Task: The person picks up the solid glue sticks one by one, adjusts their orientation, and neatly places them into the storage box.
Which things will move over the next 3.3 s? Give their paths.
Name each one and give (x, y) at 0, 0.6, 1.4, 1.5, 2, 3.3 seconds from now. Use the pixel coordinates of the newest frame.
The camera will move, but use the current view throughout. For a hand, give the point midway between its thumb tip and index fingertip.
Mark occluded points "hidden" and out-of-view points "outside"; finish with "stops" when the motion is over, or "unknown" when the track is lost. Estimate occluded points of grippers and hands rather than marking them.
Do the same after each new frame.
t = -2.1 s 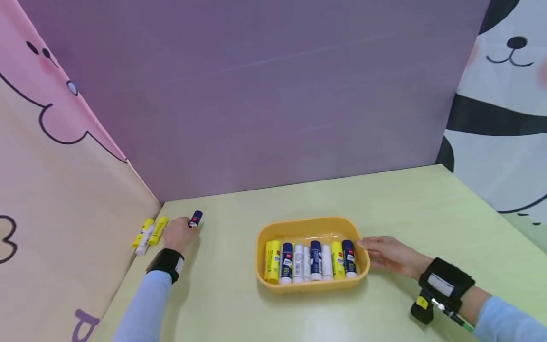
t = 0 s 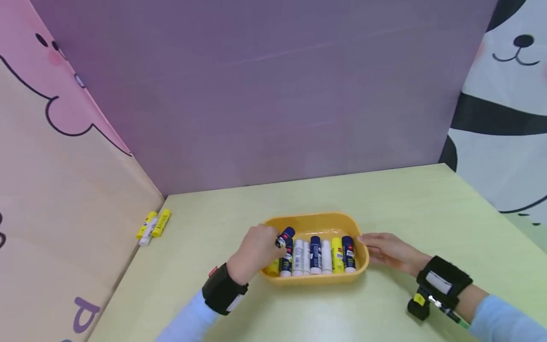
navy glue stick: (282, 240) (306, 250) (310, 249) (310, 249) (309, 250) hidden
left hand: (285, 246) (305, 256) (312, 254) stops

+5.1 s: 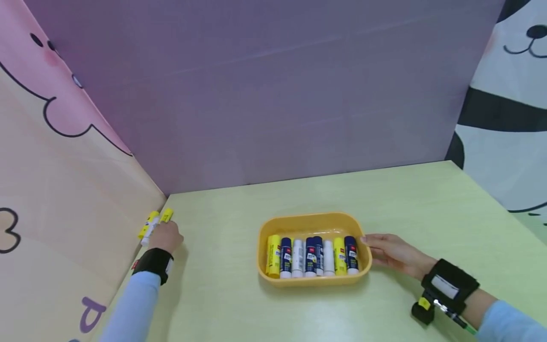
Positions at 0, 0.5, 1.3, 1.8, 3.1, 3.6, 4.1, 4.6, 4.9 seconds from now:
yellow glue stick: (165, 219) (165, 219) (165, 219) (165, 218) (172, 221) (177, 222) (184, 221) (193, 220) (203, 219)
left hand: (177, 236) (167, 243) (166, 229) (169, 224) (168, 225) (176, 228) (183, 227) (197, 222) (206, 219)

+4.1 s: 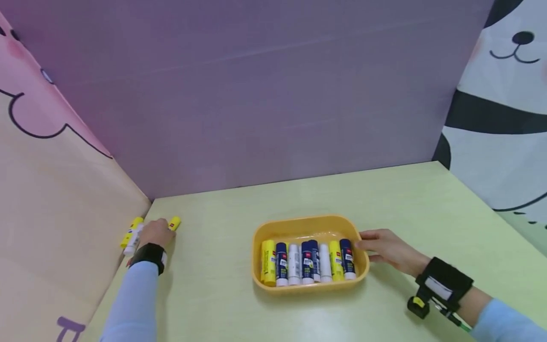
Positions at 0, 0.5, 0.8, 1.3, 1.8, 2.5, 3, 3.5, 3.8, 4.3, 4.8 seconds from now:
yellow glue stick: (173, 227) (182, 227) (193, 225) (214, 223) (229, 228) (259, 239) (288, 243) (312, 247) (314, 251) (316, 257) (317, 261)
left hand: (171, 233) (186, 228) (196, 225) (218, 219) (235, 226) (266, 237) (296, 241) (320, 246) (323, 248) (324, 253) (325, 257)

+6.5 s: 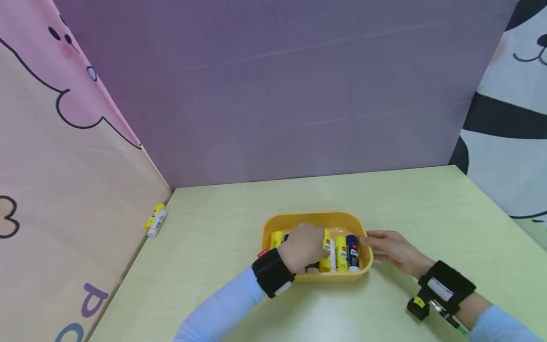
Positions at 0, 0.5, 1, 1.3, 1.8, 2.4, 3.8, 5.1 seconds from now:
left hand: (327, 250) (311, 232) (249, 212) (219, 211) (188, 216) (163, 224) stops

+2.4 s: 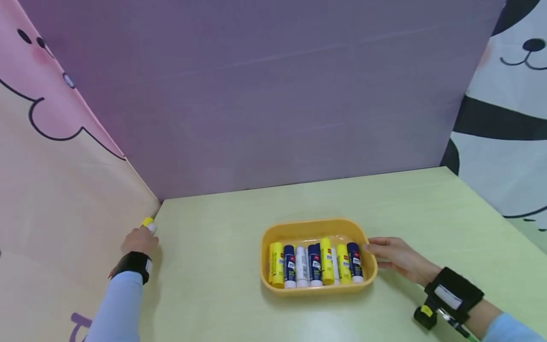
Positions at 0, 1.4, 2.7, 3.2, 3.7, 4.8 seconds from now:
white glue stick: (150, 231) (150, 232) (156, 236) (164, 236) (168, 237) (196, 231)
left hand: (152, 239) (147, 241) (150, 242) (158, 243) (161, 244) (195, 233)

